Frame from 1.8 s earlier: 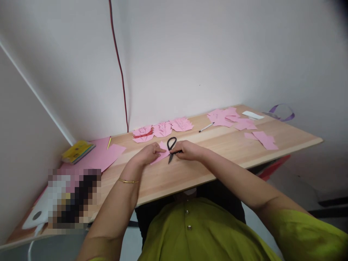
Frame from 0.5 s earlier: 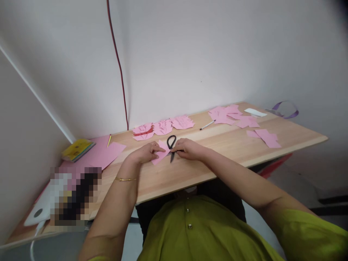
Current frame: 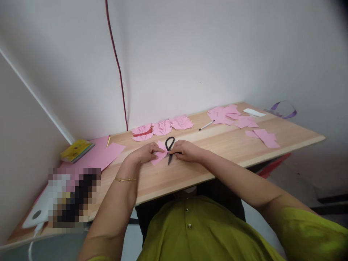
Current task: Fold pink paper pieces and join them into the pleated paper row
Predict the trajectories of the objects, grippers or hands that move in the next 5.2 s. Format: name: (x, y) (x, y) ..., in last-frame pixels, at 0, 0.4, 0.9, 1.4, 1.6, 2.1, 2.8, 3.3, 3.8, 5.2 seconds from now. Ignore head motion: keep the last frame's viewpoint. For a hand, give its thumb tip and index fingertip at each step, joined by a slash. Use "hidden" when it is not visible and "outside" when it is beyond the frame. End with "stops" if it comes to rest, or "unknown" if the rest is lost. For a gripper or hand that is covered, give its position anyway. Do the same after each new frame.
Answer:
black-handled scissors: (171, 150) (169, 151) (168, 152) (169, 152) (167, 154) (167, 157) (200, 136) (235, 121) stops
small pink paper offcut: hidden hidden hidden hidden hidden hidden (157, 160) (160, 153) (221, 111) hidden
left hand: (157, 158)/(165, 153) (156, 158)/(165, 153) (156, 158)/(164, 153) (155, 158)/(164, 153) (155, 158)/(161, 153) (154, 159)/(157, 153) (155, 158)/(161, 151) (157, 158)/(161, 150) (157, 158)/(160, 150) (154, 138)/(155, 139)
right hand: (177, 154)/(168, 154) (175, 155)/(167, 156) (173, 156)/(165, 157) (174, 158)/(170, 157) (173, 160)/(170, 159) (171, 163)/(168, 163) (203, 141)/(204, 143) (163, 154)/(165, 149) (220, 113)/(222, 109) (170, 164)/(162, 146)

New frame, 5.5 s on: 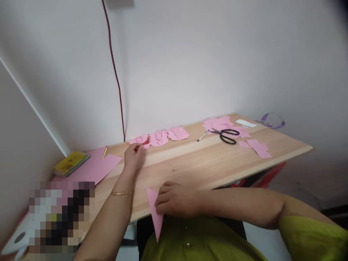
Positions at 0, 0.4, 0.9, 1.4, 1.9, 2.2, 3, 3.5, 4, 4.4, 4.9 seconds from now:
pink paper triangle: (156, 212) (157, 155) (161, 151) (163, 150) (162, 146) (163, 148) (156, 154) (160, 158) (162, 159) (162, 159) (164, 153)
left hand: (144, 147)/(145, 148) (150, 143)/(153, 148) (154, 148)/(150, 152) (153, 148)/(149, 152) (154, 148)/(149, 151) (158, 152)/(156, 152) (154, 148)/(152, 150) (158, 151)/(155, 154) (162, 153)/(160, 154) (163, 153)/(162, 154) (163, 153)/(153, 160)
right hand: (163, 215)/(158, 213) (158, 151)/(157, 146) (162, 149)/(161, 145) (192, 124)/(185, 129) (167, 146)/(170, 149) (169, 144)/(170, 147) (165, 150)/(167, 153) (165, 151)/(164, 152) (163, 153)/(163, 154) (163, 153)/(163, 155) (167, 146)/(168, 149)

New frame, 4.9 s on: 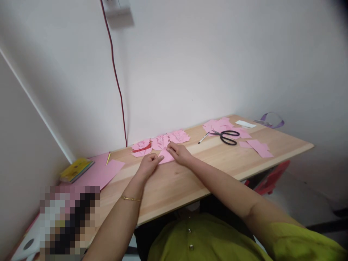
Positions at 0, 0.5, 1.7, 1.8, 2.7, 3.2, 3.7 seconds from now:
pink paper triangle: (166, 157) (166, 153) (163, 150) (163, 152) (161, 156) stops
left hand: (164, 157)/(156, 163) (160, 156)/(155, 161) (152, 149)/(150, 152) (150, 148)/(149, 151) (163, 156)/(162, 154) (158, 153)/(155, 156) (159, 154)/(157, 158)
right hand: (168, 150)/(169, 152) (170, 146)/(172, 149) (169, 146)/(170, 148) (168, 148)/(169, 150) (164, 151)/(168, 154) (165, 153)/(169, 157) (164, 156)/(172, 158)

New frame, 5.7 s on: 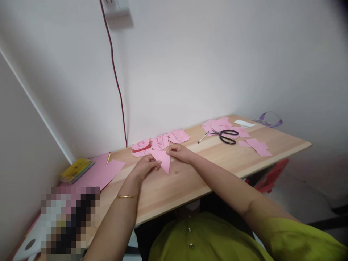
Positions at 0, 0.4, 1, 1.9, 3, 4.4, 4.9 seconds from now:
pink paper triangle: (163, 159) (163, 157) (164, 155) (161, 149) (160, 152) (159, 158) (160, 154)
right hand: (166, 153)/(170, 155) (169, 144)/(171, 149) (167, 149)/(167, 149) (165, 157)/(164, 154) (165, 153)/(167, 151) (167, 154)/(167, 153) (168, 151)/(168, 151)

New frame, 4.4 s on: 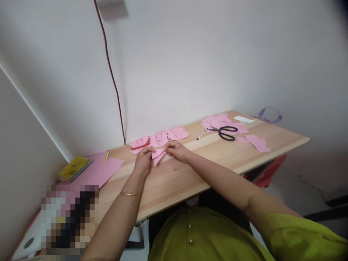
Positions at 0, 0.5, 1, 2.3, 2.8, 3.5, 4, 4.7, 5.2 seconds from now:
pink paper triangle: (158, 155) (159, 151) (162, 151) (163, 148) (165, 150) stops
left hand: (155, 153)/(154, 151) (155, 145)/(159, 150) (161, 152)/(159, 153) (160, 149)/(159, 150) (162, 152)/(162, 153) (161, 152)/(160, 154) (161, 152)/(159, 154) stops

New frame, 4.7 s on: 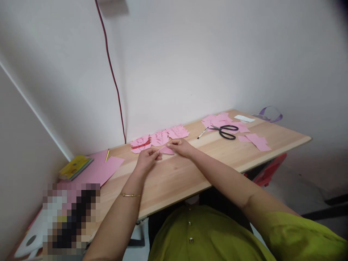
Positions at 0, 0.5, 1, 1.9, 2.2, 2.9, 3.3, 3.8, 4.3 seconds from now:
pink paper triangle: (166, 151) (166, 151) (167, 152) (167, 154) (166, 155) (161, 155) (167, 155) (166, 147) (161, 147)
right hand: (167, 146)/(166, 148) (167, 144)/(168, 148) (166, 146)/(169, 148) (165, 149)/(169, 151) (165, 151)/(168, 153) (166, 152)/(172, 154) (171, 142)/(175, 146) (164, 150)/(167, 150) (165, 152)/(163, 148)

